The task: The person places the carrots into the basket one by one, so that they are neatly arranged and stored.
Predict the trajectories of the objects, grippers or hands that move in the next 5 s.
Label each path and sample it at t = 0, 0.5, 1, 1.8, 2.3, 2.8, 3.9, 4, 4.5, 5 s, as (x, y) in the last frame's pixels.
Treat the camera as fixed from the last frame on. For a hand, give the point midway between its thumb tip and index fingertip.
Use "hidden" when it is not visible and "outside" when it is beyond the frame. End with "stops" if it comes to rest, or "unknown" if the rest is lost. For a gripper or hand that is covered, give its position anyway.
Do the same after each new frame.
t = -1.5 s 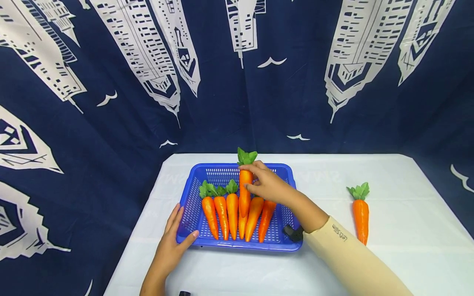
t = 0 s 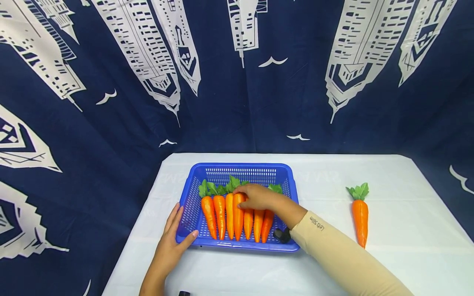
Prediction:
right hand: (240, 200) (244, 202) (244, 187) (275, 165) (307, 168) (332, 176) (364, 195) (364, 197) (364, 202) (366, 201)

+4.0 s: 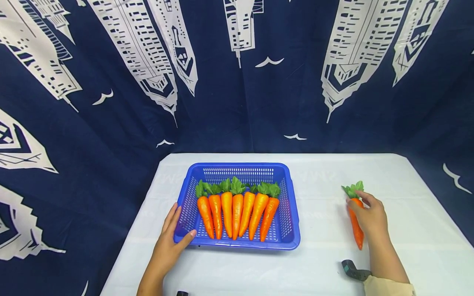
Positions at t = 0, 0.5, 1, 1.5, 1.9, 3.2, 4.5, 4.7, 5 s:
orange carrot with green leaves: (355, 220) (355, 218) (355, 217) (351, 209) (345, 203) (309, 179) (253, 173) (248, 178) (244, 185)
right hand: (360, 195) (360, 200) (362, 199) (357, 191) (351, 183) (312, 157) (258, 156) (253, 161) (248, 169)

